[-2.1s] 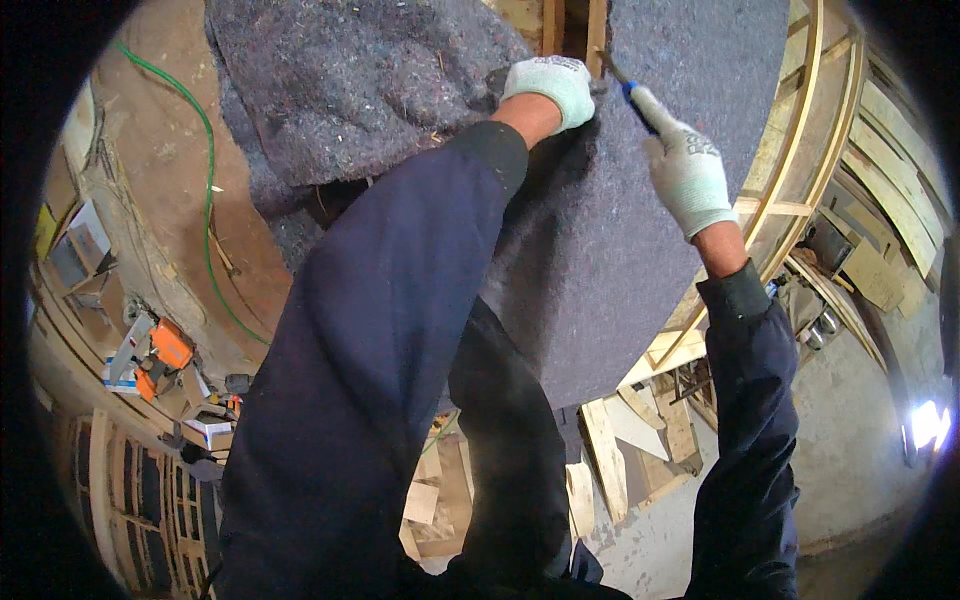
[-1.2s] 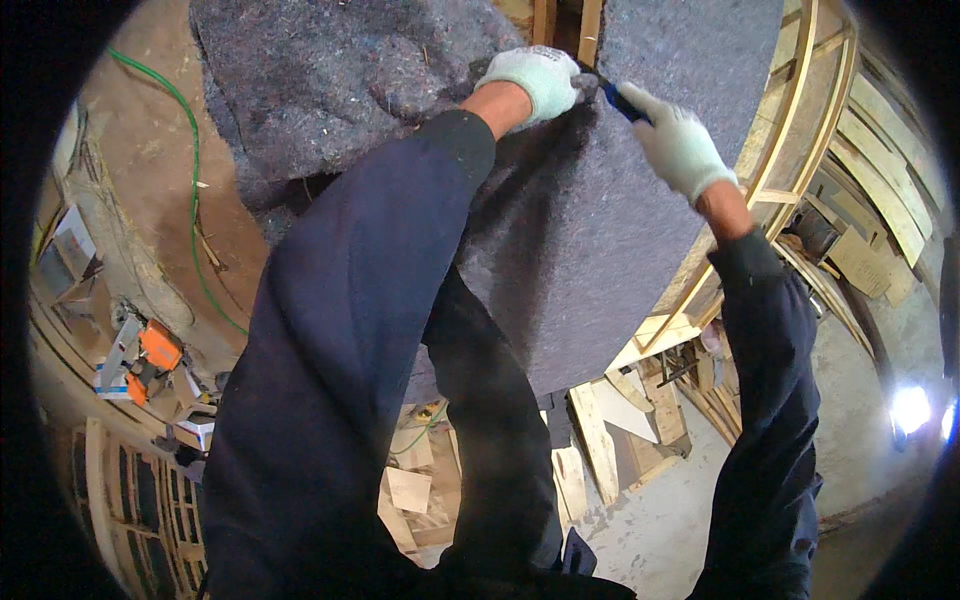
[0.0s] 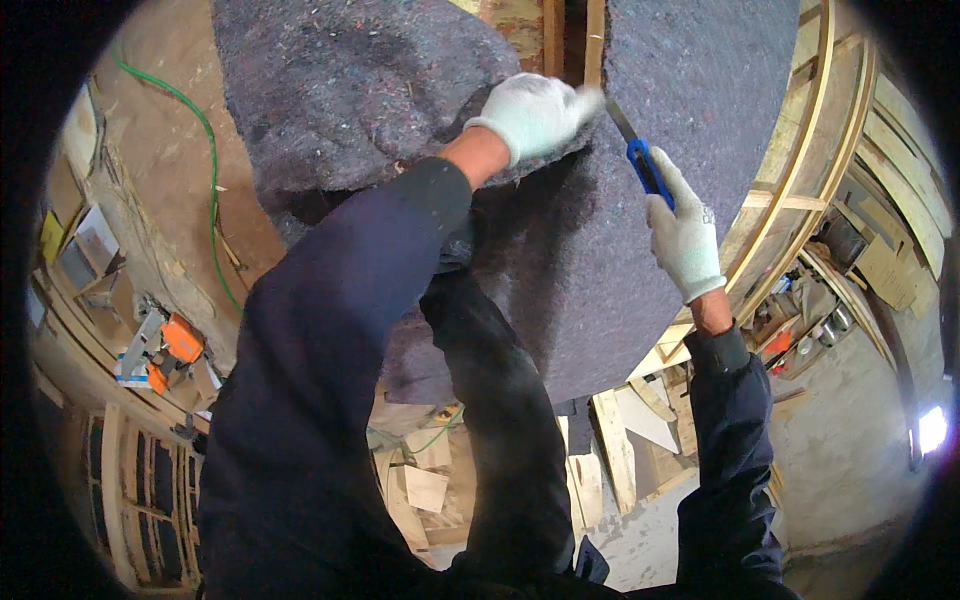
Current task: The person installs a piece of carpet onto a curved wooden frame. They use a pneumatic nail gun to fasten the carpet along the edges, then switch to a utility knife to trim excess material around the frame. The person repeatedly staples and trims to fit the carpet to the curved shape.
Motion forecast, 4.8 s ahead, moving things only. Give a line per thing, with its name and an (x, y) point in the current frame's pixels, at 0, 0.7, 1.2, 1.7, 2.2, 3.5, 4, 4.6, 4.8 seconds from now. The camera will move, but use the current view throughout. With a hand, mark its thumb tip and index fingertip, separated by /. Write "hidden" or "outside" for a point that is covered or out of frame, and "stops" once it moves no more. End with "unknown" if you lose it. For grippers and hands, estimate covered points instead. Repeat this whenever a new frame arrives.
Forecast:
grey felt carpet: (573, 186) (577, 188) (582, 196) (582, 199) (589, 200) (598, 203) (601, 206) (614, 210) (619, 216)
blue utility knife: (642, 159) (645, 151) (635, 147) (647, 166) (624, 148) (659, 181) (634, 152) (654, 205) (663, 189)
left hand: (584, 103)/(576, 103) (592, 120)/(582, 104) (597, 129)/(589, 118) (587, 126)/(585, 116) (586, 136)/(582, 129) (614, 156)/(590, 130) (610, 158)/(596, 145) (613, 180)/(599, 166) (620, 191)/(600, 169)
right hand: (654, 195)/(656, 152) (660, 176)/(653, 136) (653, 175)/(643, 138) (666, 195)/(660, 153) (645, 178)/(634, 141) (668, 211)/(670, 170) (651, 183)/(643, 145) (663, 235)/(663, 194) (672, 225)/(676, 182)

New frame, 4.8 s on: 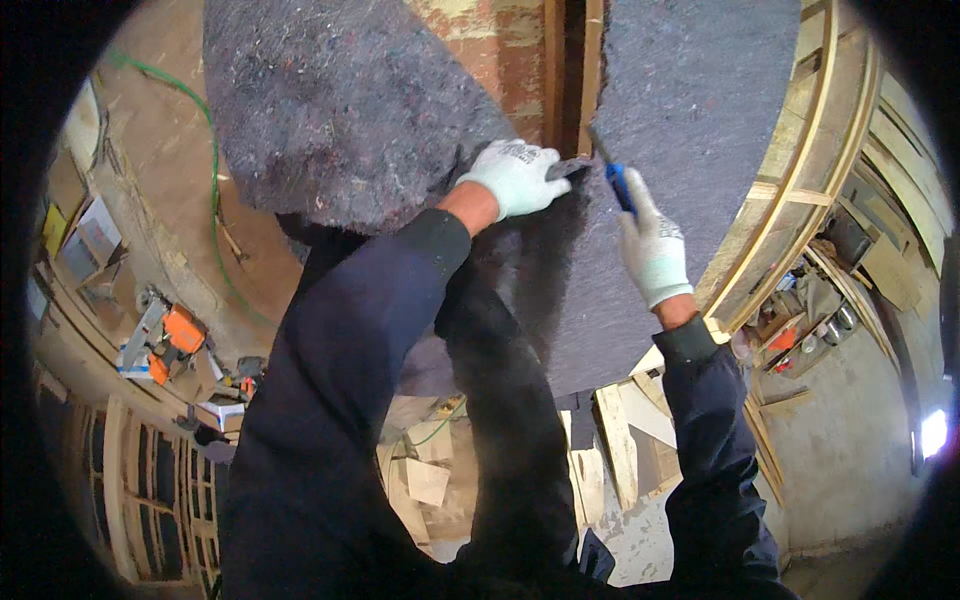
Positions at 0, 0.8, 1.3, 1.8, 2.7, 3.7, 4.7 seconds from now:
grey felt carpet: (570, 210) (559, 218) (555, 222) (557, 228) (556, 237) (580, 239) (547, 238)
blue utility knife: (617, 180) (612, 188) (594, 159) (599, 171) (609, 254) (537, 310) (504, 328)
left hand: (567, 184)/(551, 162) (574, 176)/(559, 158) (561, 174)/(557, 161) (563, 176)/(557, 165) (569, 210)/(554, 168) (585, 144)/(579, 138) (572, 123)/(555, 122)
right hand: (627, 218)/(631, 172) (626, 230)/(625, 188) (605, 195)/(594, 161) (607, 205)/(599, 171) (600, 296)/(620, 264) (548, 347)/(549, 322) (514, 361)/(516, 345)

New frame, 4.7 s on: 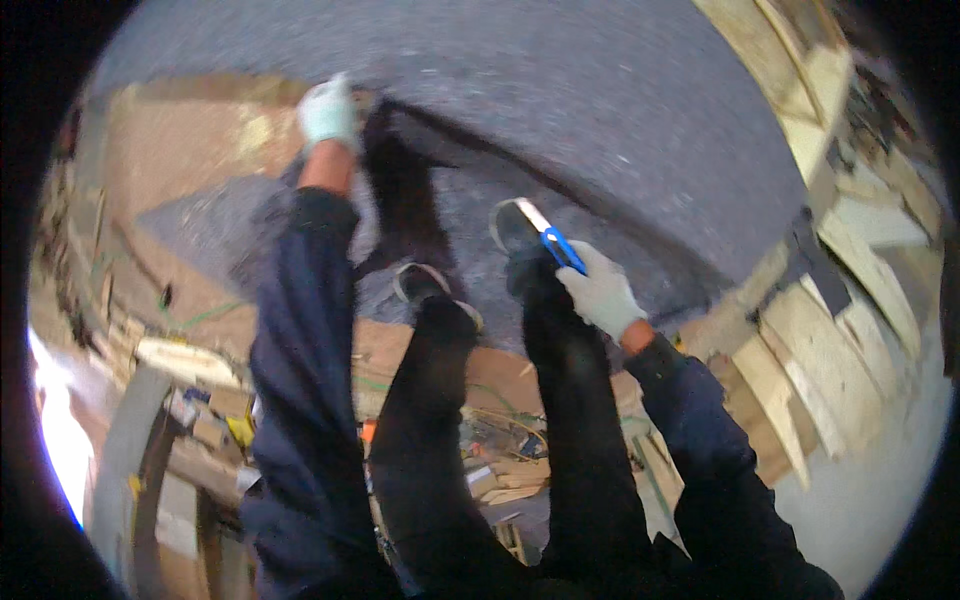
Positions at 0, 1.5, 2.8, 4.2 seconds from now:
grey felt carpet: (450, 142) (443, 189) (473, 156) (473, 156)
blue utility knife: (557, 244) (611, 281) stops
yellow pneumatic nail gun: hidden (697, 347) (717, 316) (465, 318)
green air hose: (487, 397) (487, 397) (710, 449) (588, 519)
left hand: (351, 78)/(356, 88) (325, 95)/(336, 105) (684, 322)/(670, 330) (479, 299)/(516, 283)
right hand: (567, 270)/(569, 251) (620, 311)/(625, 307) (734, 507)/(727, 516) (519, 278)/(503, 304)

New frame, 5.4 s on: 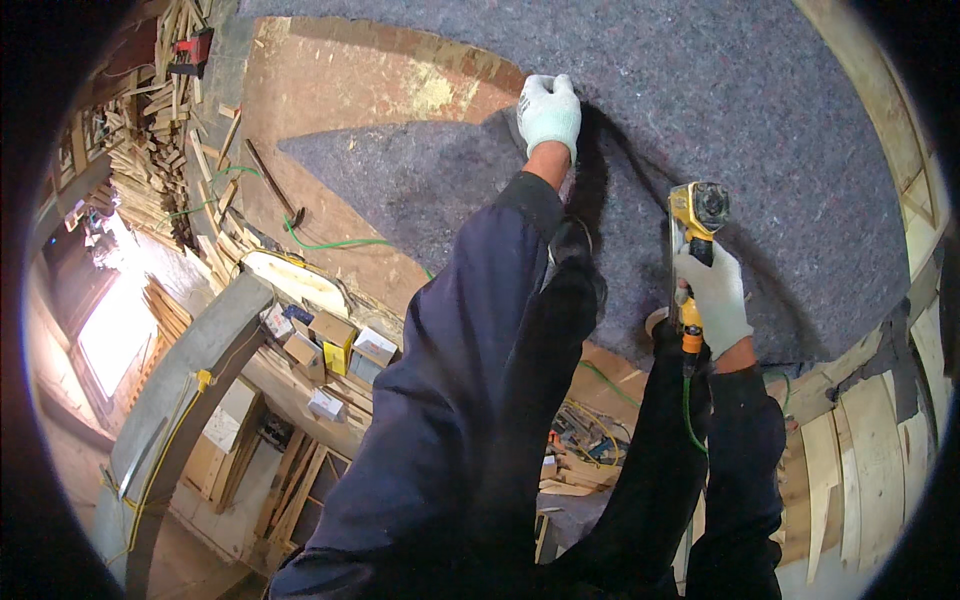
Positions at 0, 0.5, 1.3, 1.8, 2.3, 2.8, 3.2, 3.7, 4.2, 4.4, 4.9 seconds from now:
grey felt carpet: (622, 157) (626, 158) (626, 160) (625, 163) (643, 166) (661, 158) (678, 146) (688, 142) (692, 134) stops
yellow pneumatic nail gun: (696, 235) (694, 225) (697, 225) (696, 221) (681, 145) (588, 90) (543, 69) (540, 71) (518, 57) (478, 40) (498, 56)
green air hose: (690, 423) (688, 415) (692, 416) (693, 410) (699, 312) (682, 276) (665, 210) (638, 214) (630, 203) (619, 196) (630, 213)
left hand: (564, 81)/(557, 92) (564, 81)/(567, 91) (585, 91)/(570, 85) (575, 82)/(572, 94) (578, 89)/(581, 100) (584, 89)/(586, 99) stops
right hand: (678, 257)/(680, 256) (676, 249)/(680, 250) (675, 249)/(679, 252) (676, 248)/(679, 249) (675, 191)/(686, 182) (629, 126)/(637, 119) (601, 88)/(606, 73) (598, 86)/(601, 68) (579, 72)/(587, 58) (536, 52)/(547, 38) (568, 74)/(579, 61)

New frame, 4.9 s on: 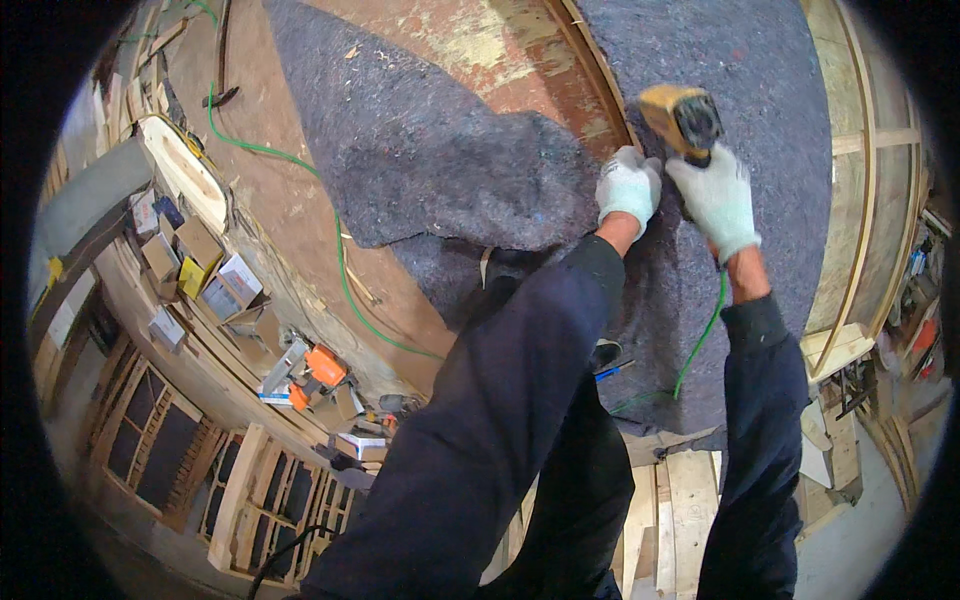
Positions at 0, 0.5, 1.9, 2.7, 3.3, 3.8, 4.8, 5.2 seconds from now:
grey felt carpet: (660, 216) (639, 235) (594, 248) (626, 243) (617, 235) (616, 240) (626, 251) (625, 257)
blue utility knife: (607, 374) (607, 374) (605, 358) (708, 343) (704, 202) (687, 175) (697, 203) (718, 220)
yellow pneumatic nail gun: (686, 132) (696, 317) hidden (553, 401) stops
green air hose: (699, 345) (652, 446) (395, 272) stops
left hand: (651, 159)/(638, 164) (653, 163)/(618, 143) (632, 124)/(624, 115) (663, 181)/(657, 162) (670, 181)/(665, 163) (670, 183)/(666, 166) (666, 196)/(658, 181) (667, 207)/(657, 197)
right hand: (675, 162)/(681, 153) (675, 328)/(675, 325) (603, 371)/(608, 373) (691, 352)/(709, 332) (701, 220)/(715, 206) (701, 197)/(705, 183) (712, 221)/(717, 211) (727, 238)/(734, 233)

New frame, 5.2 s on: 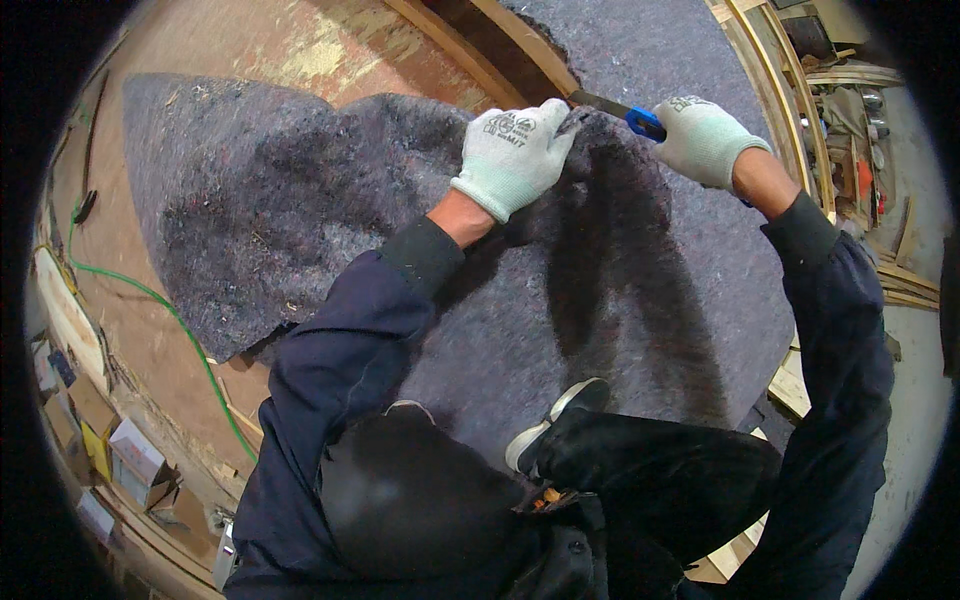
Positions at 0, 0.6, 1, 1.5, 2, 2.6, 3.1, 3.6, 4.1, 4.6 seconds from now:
grey felt carpet: (555, 232) (554, 237) (560, 231) (581, 235) (590, 230) (585, 254) (585, 252) (587, 252) (594, 248) (606, 257)
blue utility knife: (645, 123) (632, 119) (629, 123) (644, 133) (765, 233) (704, 181) (679, 158) (649, 152) (674, 169) (675, 177)
left hand: (577, 129)/(557, 126) (571, 131)/(554, 127) (574, 142)/(561, 137) (584, 175)/(576, 164) (607, 145)/(603, 144) (637, 162)/(621, 156) (634, 159)/(616, 154) (636, 159)/(614, 154) (642, 168)/(623, 163) (646, 185)/(627, 180)
right hand: (668, 135)/(671, 133) (659, 131)/(656, 125) (659, 133)/(657, 130) (666, 143)/(667, 142) (774, 257)/(767, 247) (713, 207)/(699, 148) (700, 175)/(674, 131) (681, 159)/(653, 134) (706, 177)/(668, 143) (709, 193)/(681, 160)

